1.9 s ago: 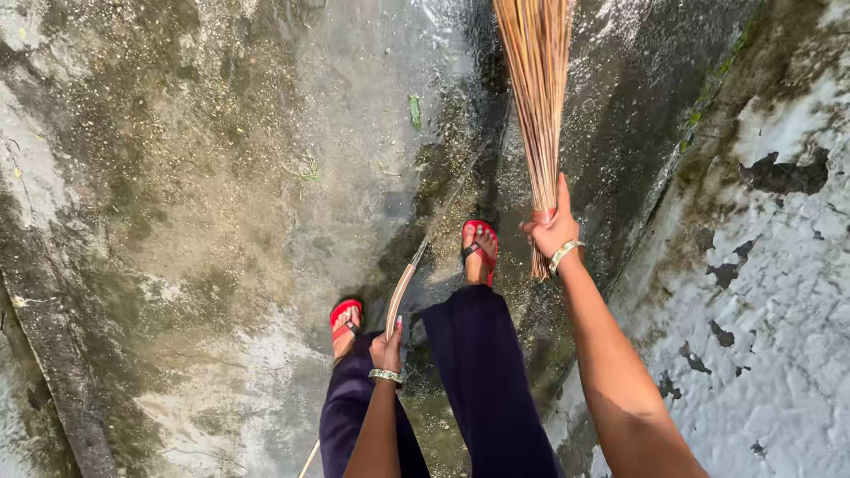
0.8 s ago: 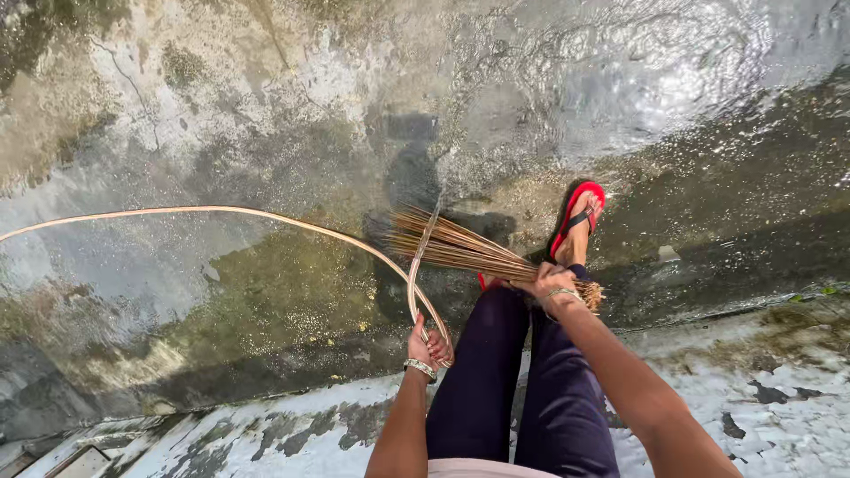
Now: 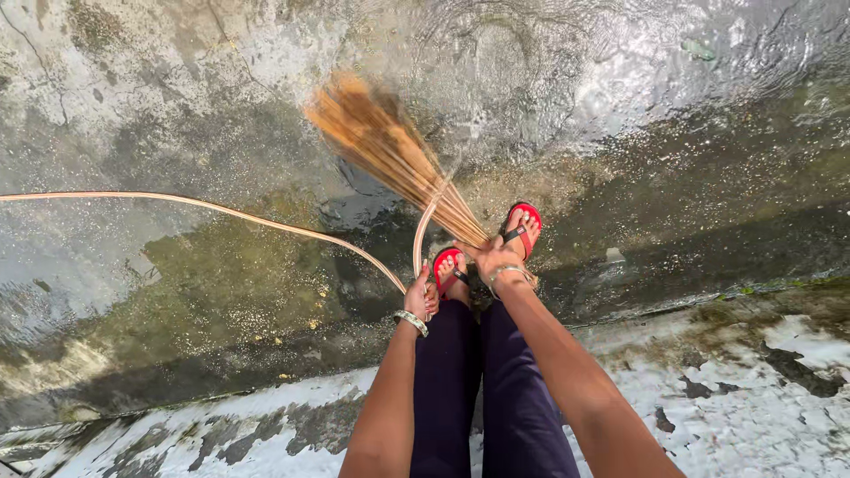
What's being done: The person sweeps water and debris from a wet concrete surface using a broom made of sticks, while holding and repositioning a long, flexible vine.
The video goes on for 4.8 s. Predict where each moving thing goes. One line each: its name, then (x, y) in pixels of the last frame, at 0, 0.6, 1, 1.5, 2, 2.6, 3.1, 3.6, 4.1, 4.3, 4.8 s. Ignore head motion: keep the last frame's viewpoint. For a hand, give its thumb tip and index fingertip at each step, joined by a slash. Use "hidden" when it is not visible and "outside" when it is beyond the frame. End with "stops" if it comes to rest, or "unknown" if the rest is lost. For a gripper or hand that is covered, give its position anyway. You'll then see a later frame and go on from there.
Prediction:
stick broom: (412, 179) (841, 153) (412, 168) (774, 111) (298, 149) (622, 35) (280, 130) outside (354, 172) (528, 75) (306, 46)
long peach-colored flexible hose: (259, 220) (275, 214) (277, 209) (218, 189) (213, 187) (204, 187) (221, 199) (217, 204) (209, 208) (185, 205) (88, 186)
left hand: (424, 263)/(423, 297) (465, 246)/(459, 272) (434, 231)/(430, 261) (388, 173)/(397, 202) (286, 218)/(302, 238) (308, 196)/(321, 221) (306, 224)/(326, 228) (313, 225)/(326, 234) (279, 267)/(299, 282) (264, 259)/(288, 276) (170, 226)/(196, 238)
right hand: (482, 257)/(461, 243) (729, 228)/(758, 198) (504, 212)/(481, 198) (693, 155)/(731, 128) (373, 169)/(349, 171) (555, 148)/(581, 105) (354, 140)/(334, 141) (570, 59)/(591, 20) (445, 189)/(422, 185) (568, 149)/(566, 130) (347, 161)/(341, 132)

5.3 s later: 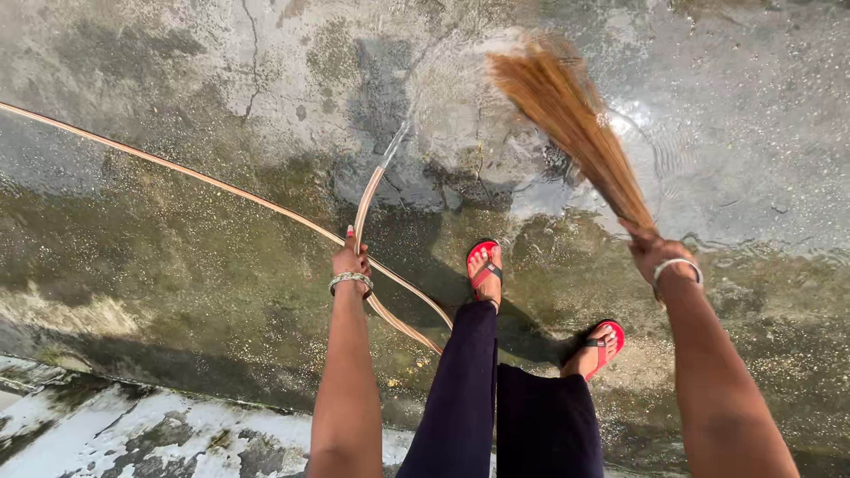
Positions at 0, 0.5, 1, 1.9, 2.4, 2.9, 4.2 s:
stick broom: (594, 153) (705, 134) outside outside outside outside outside
long peach-colored flexible hose: (299, 218) (296, 205) (362, 188) (526, 38) outside outside outside
left hand: (349, 227)/(362, 245) (366, 166)/(381, 186) (405, 66)/(421, 91) outside outside outside outside
right hand: (631, 242)/(623, 223) (615, 256)/(639, 229) (643, 121)/(637, 107) (579, 55)/(568, 48) outside outside outside

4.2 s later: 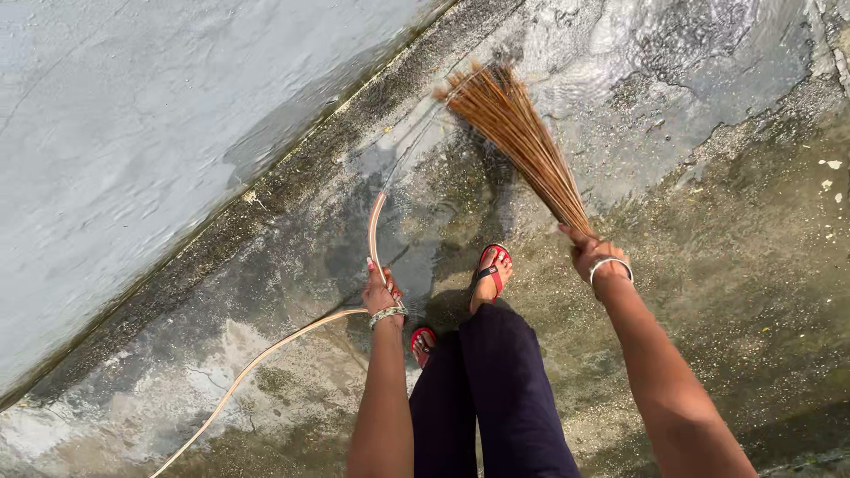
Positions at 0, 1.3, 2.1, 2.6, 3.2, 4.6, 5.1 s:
stick broom: (531, 153) (543, 302) (663, 373) (449, 446) (510, 422) (436, 354) (605, 296)
long peach-colored flexible hose: (312, 327) (289, 366) (302, 404) (283, 440) (241, 461) (300, 456) (323, 447)
left hand: (368, 264)/(385, 273) (374, 399)/(386, 410) (402, 461)/(416, 469) outside outside (408, 432)/(420, 442) (404, 350)/(414, 364)
right hand: (573, 249)/(565, 226) (508, 389)/(519, 364) (604, 413)/(622, 391) outside/(485, 464) outside/(515, 468) (489, 388)/(492, 377) (561, 374)/(579, 347)

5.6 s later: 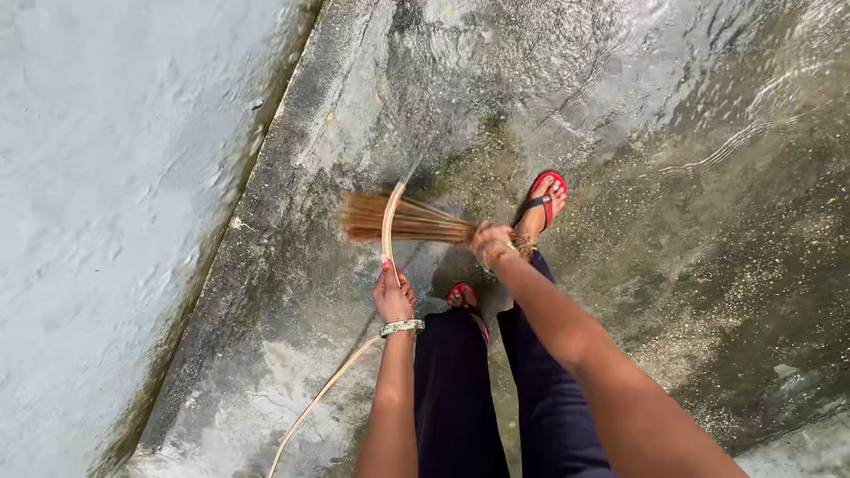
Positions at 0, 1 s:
stick broom: (428, 224) (646, 140)
long peach-colored flexible hose: (365, 347) outside
left hand: (385, 263)/(401, 278) (578, 12)/(588, 43)
right hand: (478, 242)/(472, 231) (696, 203)/(681, 191)

